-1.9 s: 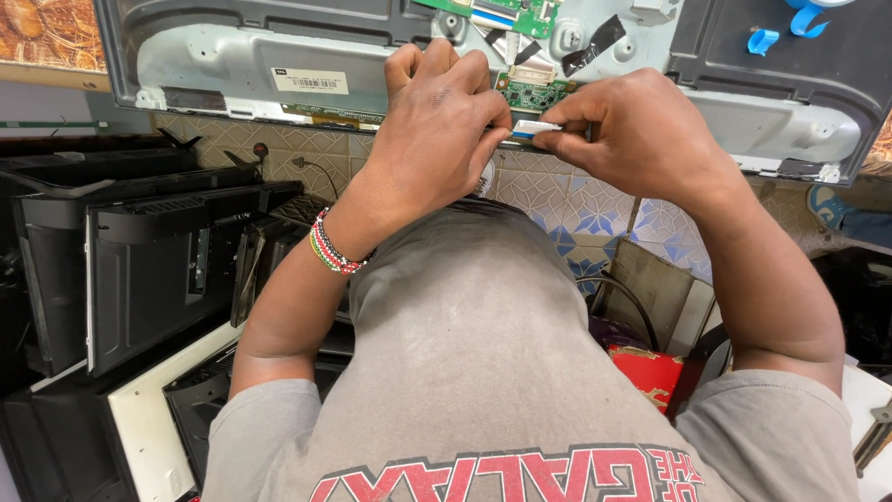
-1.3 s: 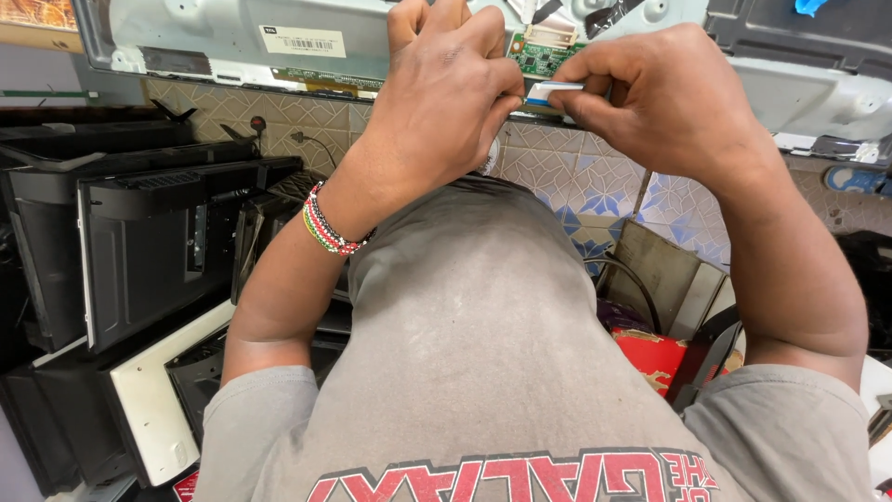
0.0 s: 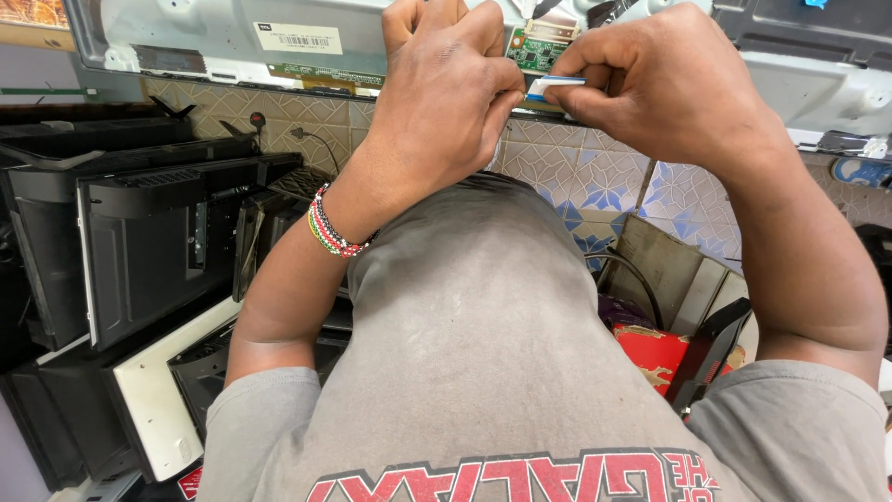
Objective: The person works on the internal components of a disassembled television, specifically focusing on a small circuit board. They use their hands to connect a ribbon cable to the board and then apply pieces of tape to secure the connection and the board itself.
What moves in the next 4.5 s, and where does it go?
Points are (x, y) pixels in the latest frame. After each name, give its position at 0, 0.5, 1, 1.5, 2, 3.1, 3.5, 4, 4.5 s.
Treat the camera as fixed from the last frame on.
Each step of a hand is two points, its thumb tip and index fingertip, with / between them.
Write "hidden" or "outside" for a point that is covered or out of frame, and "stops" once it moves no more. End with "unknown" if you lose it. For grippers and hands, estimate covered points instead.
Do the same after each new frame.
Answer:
short white ribbon cable with blue ends: (553, 86) (551, 89) (551, 90) (551, 86) (551, 90) (546, 93) (547, 89) (548, 126) (543, 131)
long narrow circuit board strip: (519, 102) (517, 103) (517, 103) (517, 103) (517, 103) (516, 108) (529, 107) (513, 125) (514, 128)
left hand: (522, 85)/(509, 106) (522, 88)/(507, 109) (520, 87)/(505, 109) (522, 88)/(509, 106) (520, 86)/(505, 108) (517, 108)/(514, 96) (525, 109)/(526, 75) (498, 133)/(542, 165) (504, 107)/(548, 148)
right hand: (556, 95)/(565, 90) (552, 97)/(561, 86) (551, 102)/(566, 86) (556, 90)/(561, 87) (549, 115)/(556, 85) (565, 87)/(562, 87) (570, 93)/(566, 75) (574, 134)/(565, 120) (571, 123)/(563, 115)

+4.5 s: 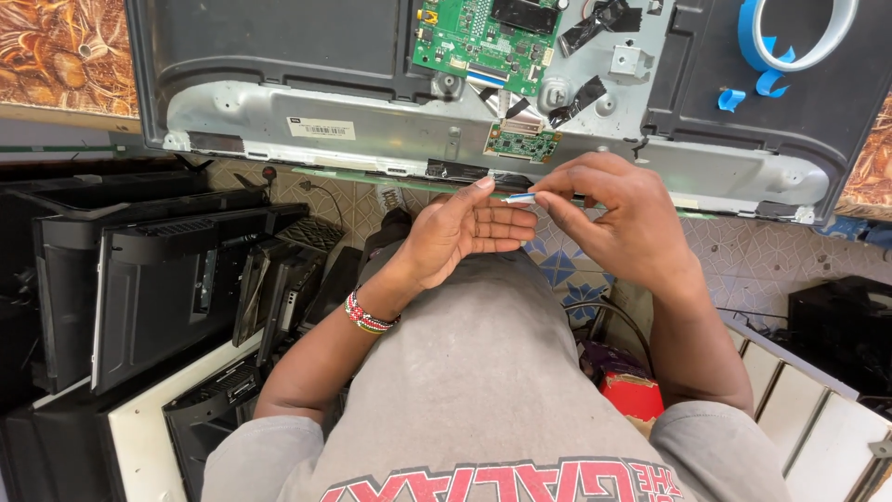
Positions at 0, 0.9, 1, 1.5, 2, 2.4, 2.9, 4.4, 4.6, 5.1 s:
short white ribbon cable with blue ends: (519, 199) (514, 179) (514, 180) (519, 172) (527, 143) (536, 144) (536, 144) (538, 132) (540, 144) (541, 147)
left hand: (488, 179)/(526, 210) (489, 175)/(524, 204) (489, 175)/(524, 204) (490, 175)/(524, 201) (509, 217)/(507, 230) (518, 158)/(502, 167) (508, 160)/(493, 167) (516, 178)/(506, 170) (515, 184)/(509, 166) (496, 136)/(495, 111)
right hand: (540, 193)/(534, 188) (530, 168)/(535, 166) (530, 168)/(535, 167) (528, 175)/(537, 171) (528, 166)/(536, 167) (533, 166)/(532, 166) (530, 164)/(540, 163) (542, 165)/(548, 164) (536, 177)/(544, 160) (526, 191)/(544, 155)

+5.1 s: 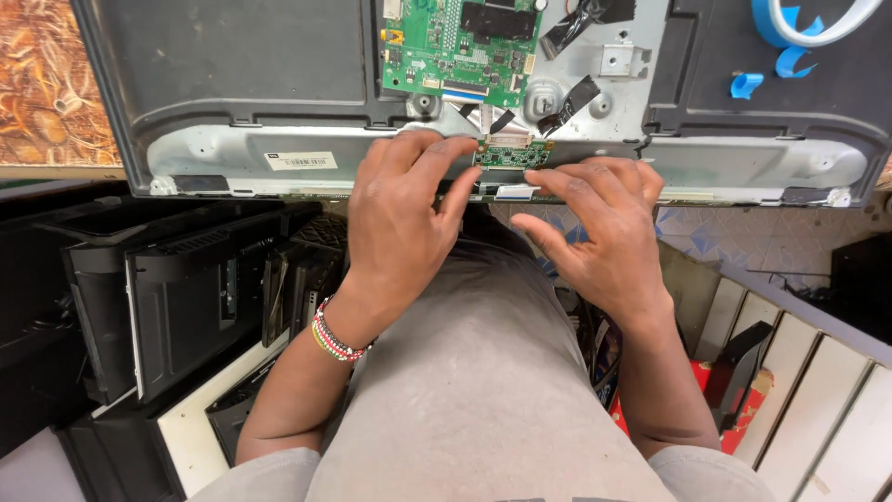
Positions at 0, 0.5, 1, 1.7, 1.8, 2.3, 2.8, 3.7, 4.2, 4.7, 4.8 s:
short white ribbon cable with blue ends: (516, 191) (518, 218) (511, 245) (491, 239) stops
small green circuit board: (513, 153) (515, 157) (511, 162) (502, 160) (504, 161) (504, 161) (506, 161) (510, 166) (500, 169) (507, 169) (508, 170)
left hand: (474, 167)/(469, 143) (481, 175)/(509, 123) (455, 200)/(528, 245) (471, 199)/(507, 234) (473, 202)/(504, 234) (478, 212)/(508, 231) (429, 212)/(465, 186) (466, 187)/(472, 166) (472, 181)/(477, 160) (476, 173)/(483, 166) (476, 173)/(479, 165)
right hand: (513, 220)/(530, 179) (519, 211)/(529, 192) (509, 244)/(520, 208) (501, 177)/(530, 134) (503, 180)/(527, 137) (514, 184)/(531, 144) (520, 183)/(533, 139) (524, 181)/(534, 149) (526, 167)/(529, 160) stops

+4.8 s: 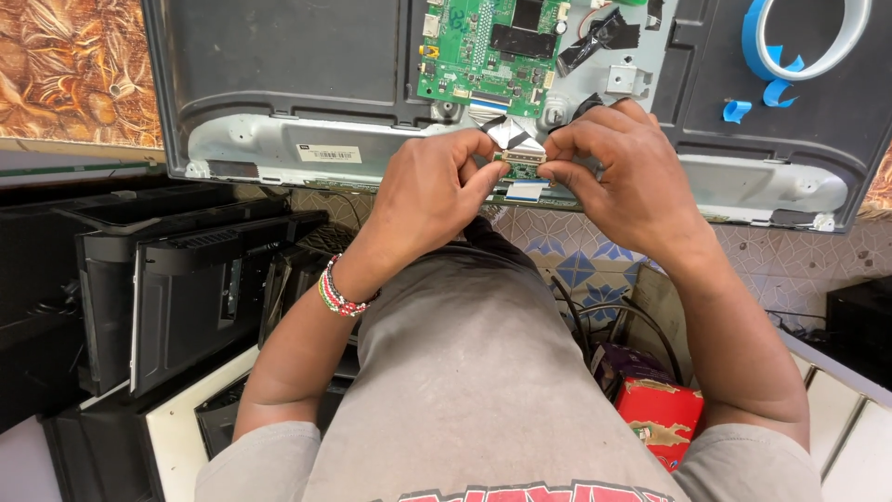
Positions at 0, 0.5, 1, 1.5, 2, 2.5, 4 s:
short white ribbon cable with blue ends: (525, 192) (532, 185) (535, 188) (536, 190) (549, 190) (540, 185) (536, 188)
small green circuit board: (523, 166) (540, 161) (544, 161) (544, 158) (550, 156) (546, 153) (540, 158)
left hand: (494, 166)/(497, 160) (514, 161)/(502, 169) (518, 161)/(506, 166) (518, 163)/(504, 171) (523, 165)/(511, 169) (533, 166)/(490, 181) (526, 176)/(498, 179)
right hand: (545, 165)/(548, 157) (545, 203)/(543, 188) (540, 195)/(544, 203) (539, 195)/(539, 203) (544, 186)/(541, 183) stops

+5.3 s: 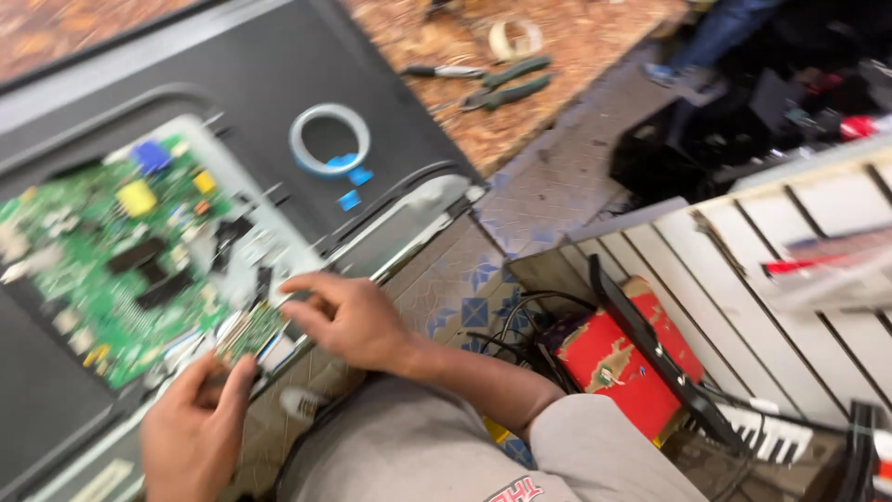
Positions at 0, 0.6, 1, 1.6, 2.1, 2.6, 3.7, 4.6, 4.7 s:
left hand: (249, 363)/(238, 391) (229, 352)/(223, 345) (191, 397)/(205, 367) (317, 375)/(324, 361) (287, 364)/(306, 358) (280, 363)/(308, 356) (209, 460)/(218, 419) (201, 428)/(242, 422) (197, 426)/(244, 418)
right hand: (285, 310)/(281, 292) (263, 307)/(254, 305) (259, 315)/(252, 311) (253, 312)/(243, 304) (252, 311)/(243, 303) (250, 306)/(240, 299) stops

